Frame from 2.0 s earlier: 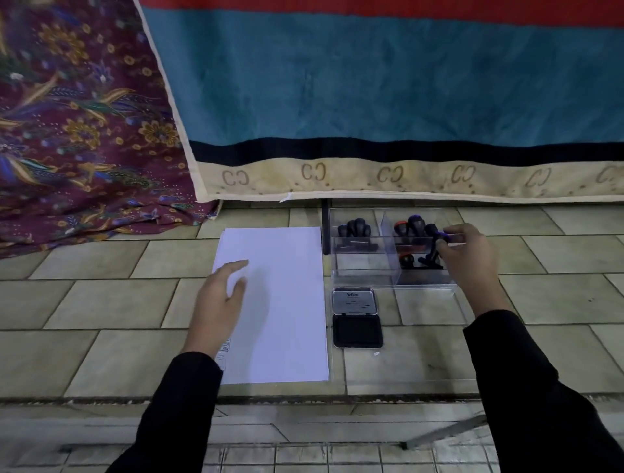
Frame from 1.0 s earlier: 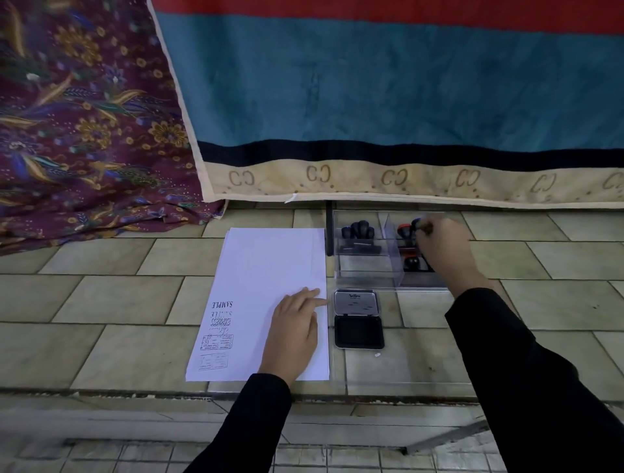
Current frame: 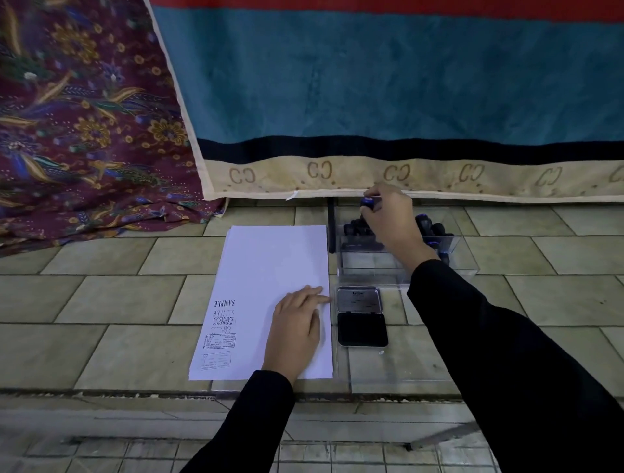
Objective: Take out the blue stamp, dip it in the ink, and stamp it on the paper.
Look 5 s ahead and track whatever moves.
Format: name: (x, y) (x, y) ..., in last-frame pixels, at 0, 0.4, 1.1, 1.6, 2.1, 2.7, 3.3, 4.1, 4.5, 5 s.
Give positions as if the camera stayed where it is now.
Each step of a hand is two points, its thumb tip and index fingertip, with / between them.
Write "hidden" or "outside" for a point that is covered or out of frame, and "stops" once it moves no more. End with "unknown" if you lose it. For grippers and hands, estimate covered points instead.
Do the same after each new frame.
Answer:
black stamp with labeled purple cap: (369, 212) (363, 282) (365, 321) (363, 317) (258, 280) (221, 291) (220, 289) (365, 305) (413, 254) (425, 241)
left hand: (311, 309)/(330, 297) (346, 322)/(337, 295) (356, 343)/(344, 304) (281, 280)/(287, 265) (200, 297)/(214, 284) (201, 296)/(212, 284) (203, 294)/(212, 283) (340, 326)/(330, 289) (363, 345)/(344, 297) (364, 345)/(342, 295)
right hand: (366, 206)/(366, 196) (359, 285)/(358, 268) (363, 323)/(356, 306) (360, 320)/(353, 301) (258, 276)/(255, 263) (223, 283)/(223, 282) (223, 284)/(220, 282) (362, 304)/(361, 290) (411, 254)/(415, 236) (422, 237)/(423, 230)

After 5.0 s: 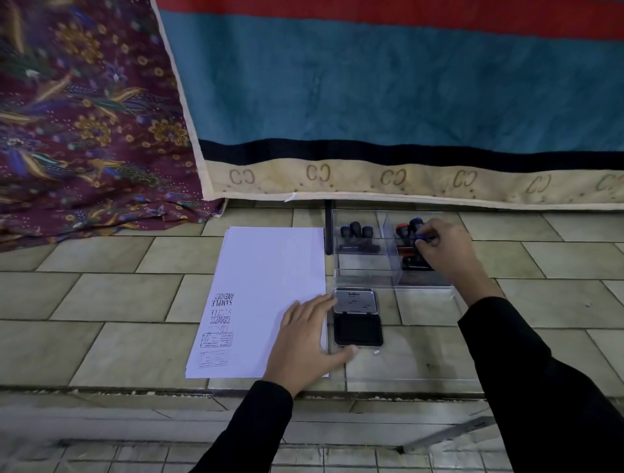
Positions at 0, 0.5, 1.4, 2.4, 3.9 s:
black stamp with blue cap: (356, 232) (356, 232) hidden (367, 303) (271, 272)
left hand: (360, 345)/(339, 295) (358, 341)/(339, 294) (335, 310)/(330, 289) (359, 340)/(339, 296) (189, 287)/(198, 277)
right hand: (418, 241)/(419, 234) (418, 248)/(418, 250) (350, 227)/(348, 229) (361, 303)/(360, 281) (271, 268)/(269, 257)

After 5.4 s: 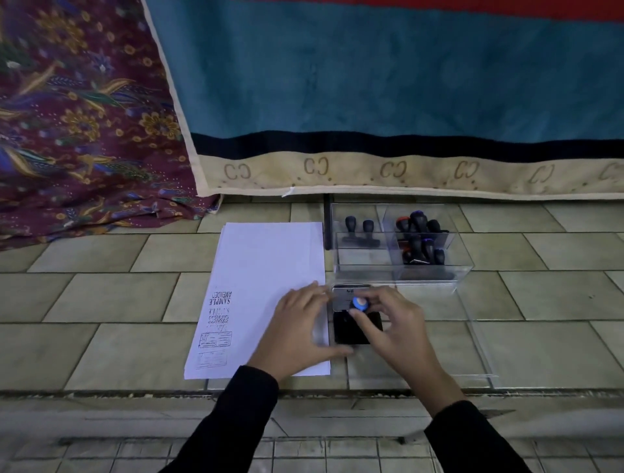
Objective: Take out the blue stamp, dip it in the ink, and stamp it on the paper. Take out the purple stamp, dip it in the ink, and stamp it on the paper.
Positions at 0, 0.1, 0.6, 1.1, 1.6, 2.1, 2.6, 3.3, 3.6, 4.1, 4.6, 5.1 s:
black stamp with blue cap: (358, 310) (360, 316) (357, 316) (355, 316) (229, 272) (218, 278) (217, 285) (362, 251) (350, 259) (347, 263) stops
black stamp with bright purple cap: (351, 229) (351, 229) (351, 229) (351, 229) (351, 229) (351, 229) (351, 229) (351, 229) (351, 229) (351, 229) (349, 224) (367, 224)
left hand: (354, 348)/(337, 290) (357, 348)/(340, 292) (354, 343)/(339, 301) (278, 273)/(282, 259) (234, 300)/(211, 277) (232, 300)/(211, 278) (230, 303)/(209, 277) (234, 303)/(211, 280) (234, 302)/(211, 279) (229, 298)/(212, 278) (225, 296)/(208, 274) (216, 283)/(201, 265)
right hand: (352, 308)/(355, 296) (354, 314)/(356, 302) (351, 316)/(353, 309) (351, 318)/(351, 306) (236, 267)/(231, 259) (224, 272)/(221, 269) (231, 281)/(222, 280) (360, 247)/(359, 238) (351, 250)/(349, 245) (365, 215)/(354, 218) (350, 221)/(351, 221) (365, 219)/(368, 207)

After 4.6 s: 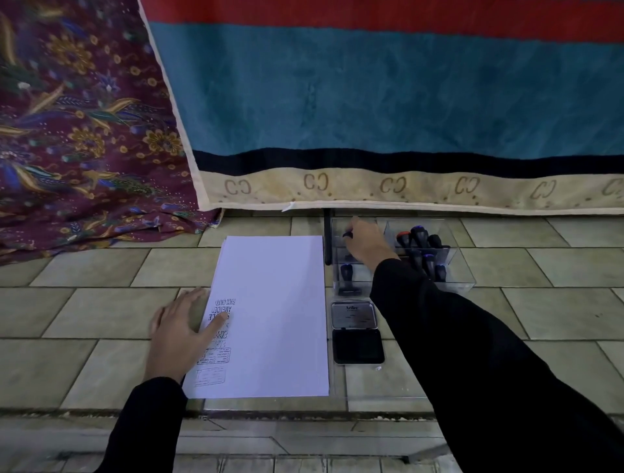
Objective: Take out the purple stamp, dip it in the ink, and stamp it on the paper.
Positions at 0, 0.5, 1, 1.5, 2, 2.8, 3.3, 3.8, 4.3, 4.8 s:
black stamp with bright purple cap: (349, 240) (365, 242) (360, 335) (359, 338) (357, 332) (227, 382) (297, 333) (358, 339) (356, 334) (276, 355)
left hand: (224, 312)/(207, 289) (215, 300)/(201, 280) (363, 370)/(339, 305) (360, 365)/(337, 307) (246, 304)/(254, 283) (196, 321)/(200, 309) (197, 322)/(200, 309) (203, 321)/(200, 308) (203, 322)/(205, 310) (204, 323)/(205, 311)
right hand: (351, 236)/(351, 235) (364, 235)/(368, 224) (352, 334)/(355, 321) (353, 340)/(355, 329) (350, 334)/(352, 320) (223, 383)/(224, 369) (291, 334)/(294, 314) (353, 343)/(352, 321) (351, 337)/(348, 319) (272, 358)/(276, 338)

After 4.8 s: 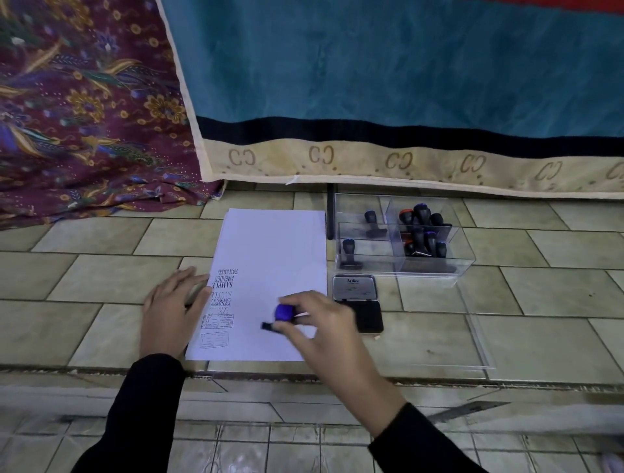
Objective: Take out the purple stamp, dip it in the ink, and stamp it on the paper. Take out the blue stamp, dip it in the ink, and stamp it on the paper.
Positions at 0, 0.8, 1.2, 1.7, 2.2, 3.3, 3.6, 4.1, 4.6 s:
black stamp with bright purple cap: (280, 320) (236, 338) (229, 349) (229, 353) (331, 235) (375, 253) stops
black stamp with blue, orange-dotted cap: (372, 224) (372, 224) (372, 224) (372, 224) hidden hidden hidden (379, 200) (361, 303)
right hand: (276, 321)/(280, 303) (232, 331)/(235, 320) (234, 346)/(231, 341) (234, 350)/(232, 346) (324, 239)/(337, 222) (377, 207)/(372, 206) (372, 213)/(370, 213) (378, 197)/(385, 182) (353, 304)/(357, 291)

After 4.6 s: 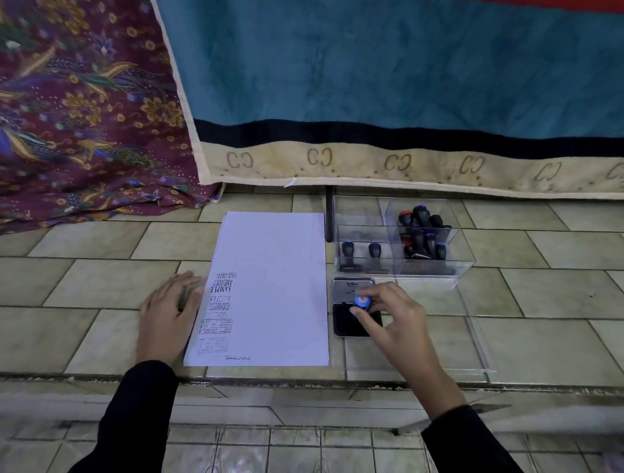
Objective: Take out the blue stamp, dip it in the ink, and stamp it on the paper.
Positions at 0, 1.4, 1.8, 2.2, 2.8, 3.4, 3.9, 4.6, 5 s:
black stamp with blue, orange-dotted cap: (360, 307) (231, 338) (234, 344) (346, 290) (358, 311) (358, 311) (238, 331) (235, 333) (250, 300)
left hand: (200, 289)/(205, 281) (208, 297)/(207, 288) (208, 296)/(206, 287) (198, 284)/(201, 276) (356, 338)/(340, 291) (349, 330)/(336, 283) (218, 297)/(218, 282) stops
right hand: (352, 308)/(356, 295) (231, 338)/(228, 325) (234, 341)/(231, 329) (346, 291)/(349, 275) (355, 312)/(349, 297) (353, 312)/(350, 298) (237, 324)/(231, 308) (237, 324)/(230, 318) (252, 296)/(250, 281)

